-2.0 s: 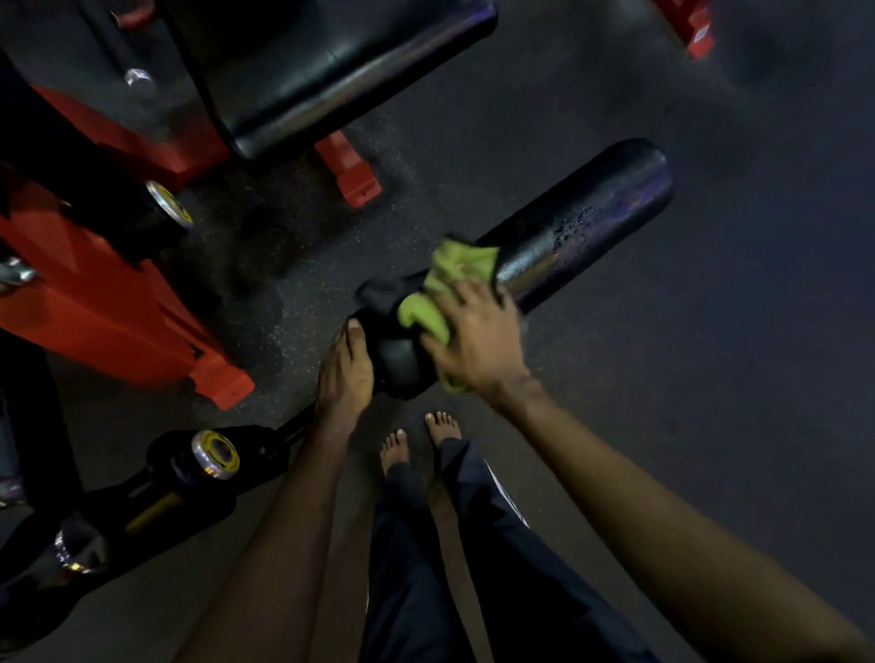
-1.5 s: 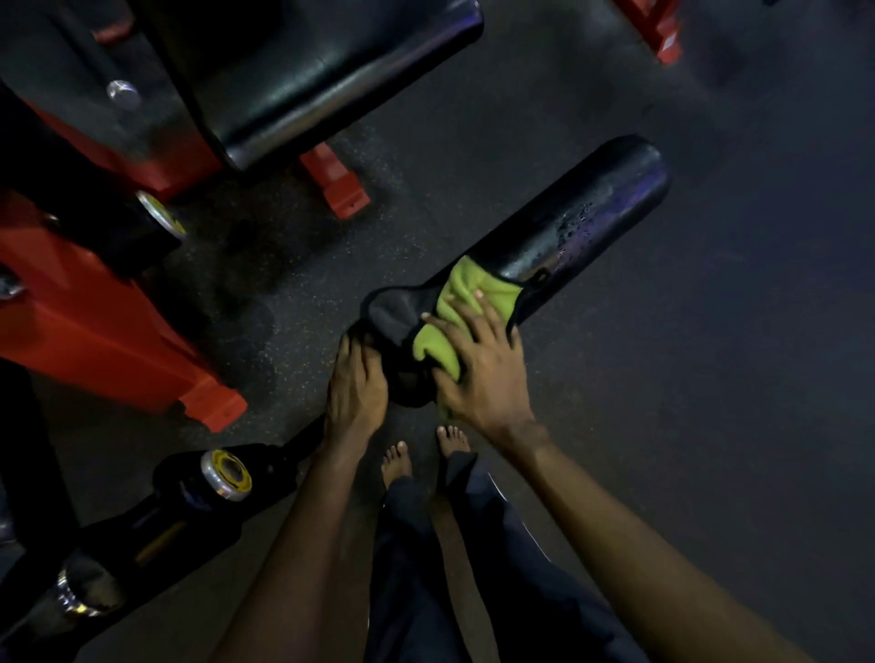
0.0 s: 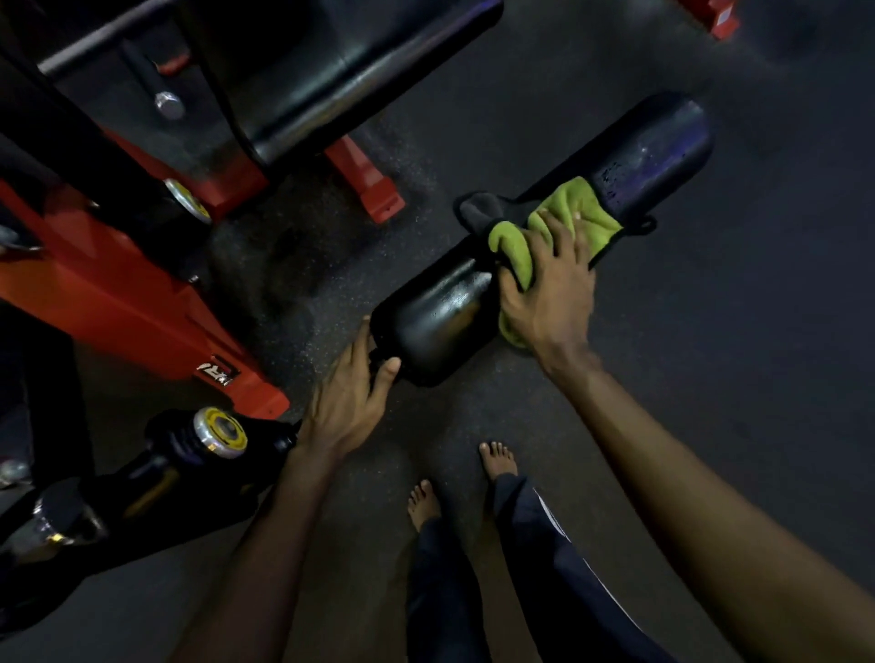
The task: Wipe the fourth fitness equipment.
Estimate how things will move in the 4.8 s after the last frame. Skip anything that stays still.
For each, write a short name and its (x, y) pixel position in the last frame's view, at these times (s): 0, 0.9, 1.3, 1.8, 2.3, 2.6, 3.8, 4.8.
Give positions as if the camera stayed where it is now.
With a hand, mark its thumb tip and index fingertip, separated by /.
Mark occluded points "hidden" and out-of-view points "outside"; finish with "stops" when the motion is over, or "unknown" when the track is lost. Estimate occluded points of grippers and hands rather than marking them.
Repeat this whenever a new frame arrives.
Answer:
green and grey cleaning cloth: (547, 239) (464, 288) (523, 243) (580, 189) (676, 132) (678, 135) (690, 135) (640, 207)
left hand: (393, 359)/(365, 318) (409, 391)/(364, 333) (433, 326)/(399, 291) (453, 276)/(429, 269) (504, 246)/(471, 233) (504, 244)/(474, 234) (513, 245)/(479, 222) (492, 231)/(477, 236)
right hand: (507, 263)/(527, 227) (458, 319)/(460, 268) (502, 287)/(505, 242) (550, 239)/(557, 196) (625, 157)/(635, 134) (641, 153)/(649, 121) (668, 129)/(684, 106) (617, 216)/(653, 181)

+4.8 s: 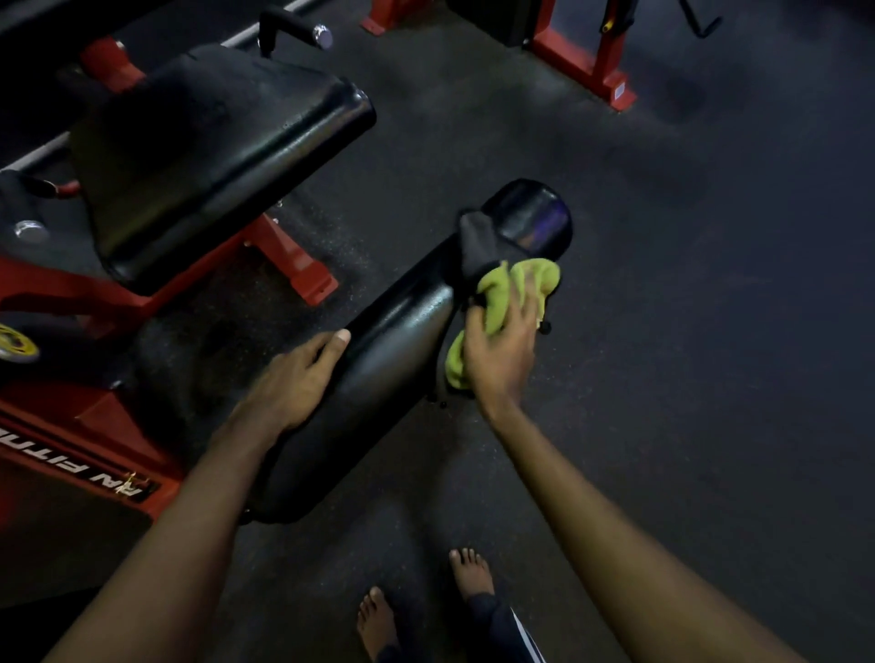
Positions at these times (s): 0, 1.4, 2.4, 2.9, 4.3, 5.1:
green and grey cleaning cloth: (498, 294) (424, 298) (356, 355) (348, 392) (376, 354) (428, 296)
black cylindrical roller pad: (407, 344) (401, 343) (368, 363) (361, 371) (399, 351) (404, 346)
left hand: (344, 335)/(343, 335) (240, 419)/(265, 394) (218, 488)/(204, 434) (215, 488)/(214, 435) (251, 421)/(253, 412) (273, 402)/(272, 399)
right hand: (474, 306)/(507, 266) (386, 326)/(407, 281) (325, 389)/(346, 335) (324, 434)/(338, 370) (344, 406)/(357, 350) (411, 321)/(416, 277)

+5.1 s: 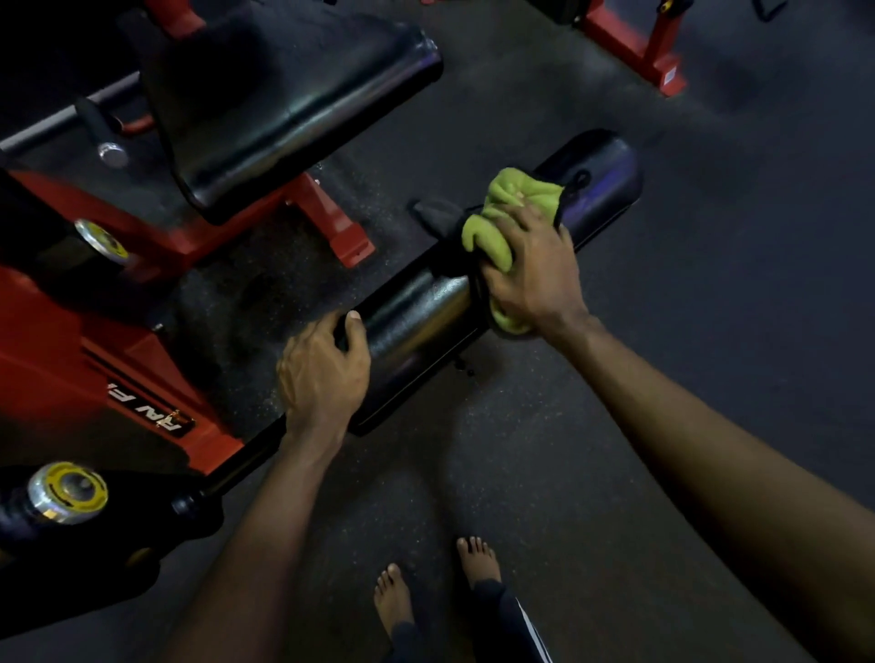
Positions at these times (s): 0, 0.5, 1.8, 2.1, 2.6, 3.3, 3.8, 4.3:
green and grey cleaning cloth: (503, 230) (502, 226) (589, 157) (617, 151) (617, 167) (592, 191) (545, 219) (463, 258)
left hand: (353, 316)/(345, 319) (367, 307)/(358, 312) (387, 287)/(377, 293) (388, 280)/(377, 284) (437, 266)/(416, 257) (390, 282)/(387, 279) (360, 303)/(356, 305) (328, 307)/(346, 312)
right hand: (486, 252)/(491, 212) (480, 255)/(486, 215) (551, 174)/(558, 158) (580, 151)/(590, 143) (585, 168)/(610, 143) (556, 214)/(585, 172) (496, 249)/(525, 205) (432, 291)/(445, 245)

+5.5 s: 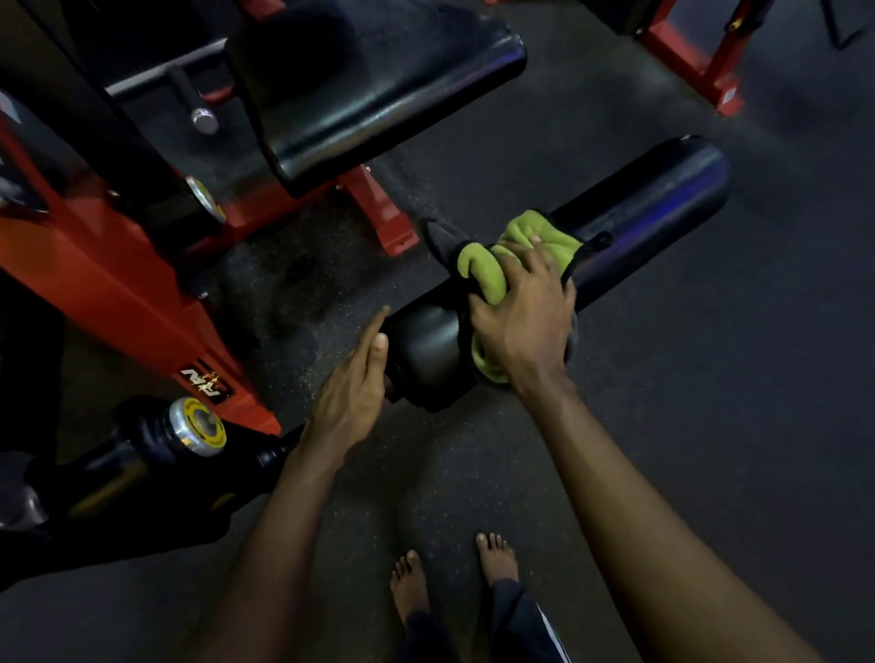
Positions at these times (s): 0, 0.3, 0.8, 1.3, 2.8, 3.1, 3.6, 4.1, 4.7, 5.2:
green and grey cleaning cloth: (509, 269) (467, 318) (444, 316) (531, 296) (554, 271) (617, 223) (680, 174) (685, 166) (715, 178) (729, 191)
black cylindrical roller pad: (554, 269) (545, 272) (534, 278) (537, 283) (554, 274) (550, 276) (553, 272) (551, 265) (558, 269) (564, 264)
left hand: (384, 335)/(386, 305) (374, 379)/(366, 338) (362, 396)/(354, 356) (424, 359)/(405, 314) (422, 312)/(415, 298) (414, 302)/(414, 299) (448, 294)/(429, 300) (520, 258)/(482, 252) (562, 235)/(525, 230) (659, 161)/(627, 171)
right hand: (472, 292)/(492, 251) (431, 360)/(451, 306) (416, 367)/(425, 309) (499, 332)/(515, 279) (521, 314)/(533, 260) (581, 234)/(596, 202) (645, 182)/(652, 165) (653, 172)/(665, 159) (680, 194)/(709, 161) (703, 204)/(741, 161)

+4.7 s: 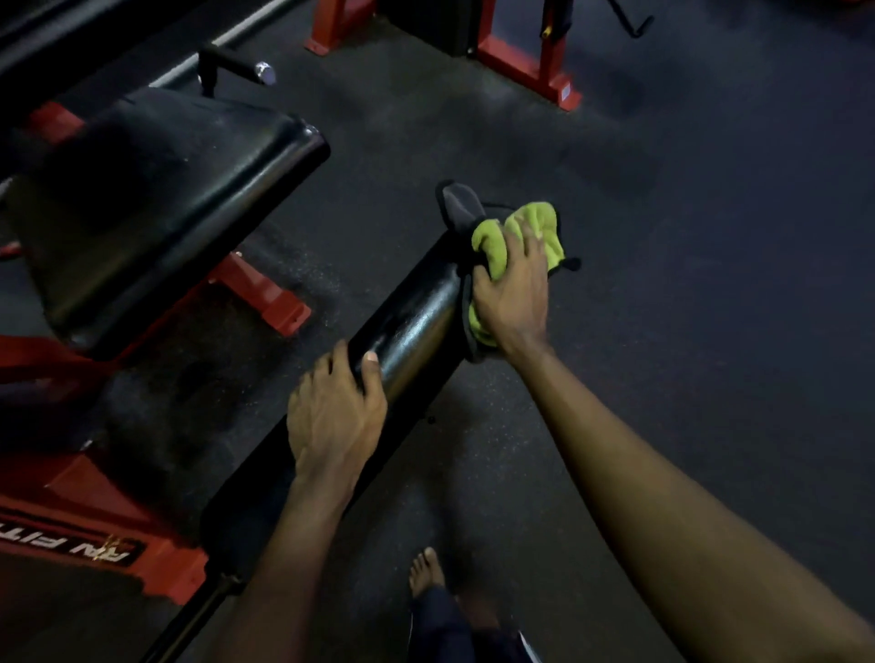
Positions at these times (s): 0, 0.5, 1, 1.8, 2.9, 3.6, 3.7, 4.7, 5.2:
green and grey cleaning cloth: (506, 249) (527, 254) (535, 270) (530, 286) (523, 243) (383, 370) (356, 405) (280, 533) (312, 526)
black cylindrical roller pad: (383, 383) (383, 385) (392, 361) (428, 345) (390, 368) (410, 353) (405, 352) (388, 373) (392, 369)
left hand: (369, 356)/(343, 348) (453, 244)/(436, 249) (455, 236)/(441, 239) (461, 221)/(441, 242) (384, 256)/(382, 274) (209, 503)/(220, 483) (197, 520)/(210, 489) (178, 631)/(177, 607) (202, 556)/(202, 508)
right hand: (478, 273)/(498, 231) (508, 271)/(528, 223) (533, 249)/(527, 250) (527, 268)/(517, 270) (513, 291)/(506, 231) (380, 440)/(345, 388) (370, 470)/(327, 422) (315, 587)/(237, 557) (355, 572)/(269, 563)

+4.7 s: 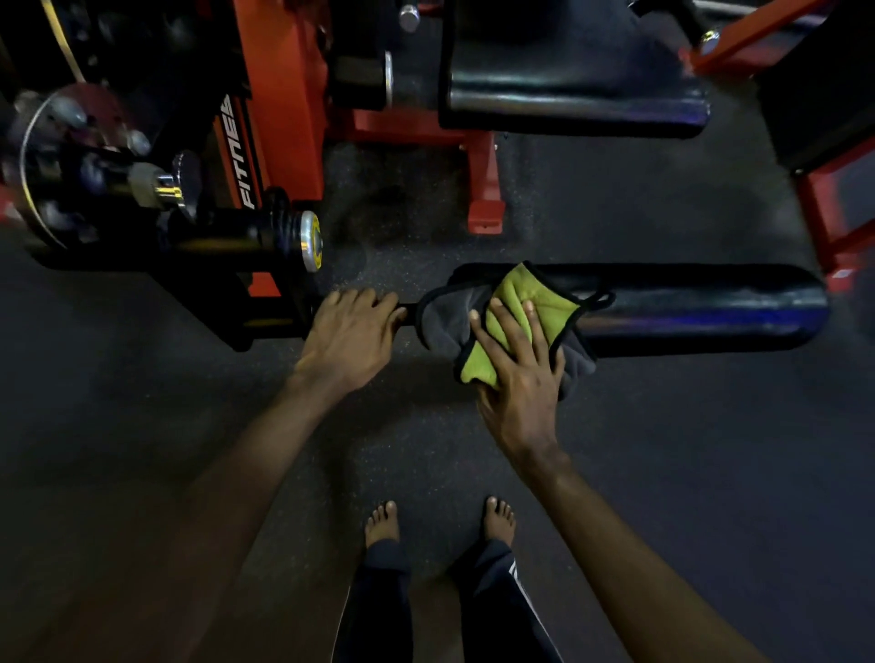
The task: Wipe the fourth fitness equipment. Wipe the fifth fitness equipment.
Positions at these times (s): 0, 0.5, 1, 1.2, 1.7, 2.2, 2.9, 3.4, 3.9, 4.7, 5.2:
green and grey cleaning cloth: (506, 325) (510, 344) (518, 331) (512, 366) (548, 317) (739, 285) outside outside outside outside outside
black cylindrical roller pad: (629, 310) (639, 309) (641, 311) (637, 310) (635, 312) (607, 314) (607, 314) (607, 314) (607, 314) hidden hidden
left hand: (391, 315)/(387, 303) (473, 286)/(486, 261) (471, 262)/(485, 266) (484, 265)/(487, 267) (486, 260)/(483, 259) (634, 171)/(617, 153) unknown
right hand: (477, 379)/(480, 310) (490, 400)/(479, 335) (497, 393)/(493, 322) (503, 412)/(495, 350) (516, 374)/(523, 303) (770, 204)/(751, 229) unknown

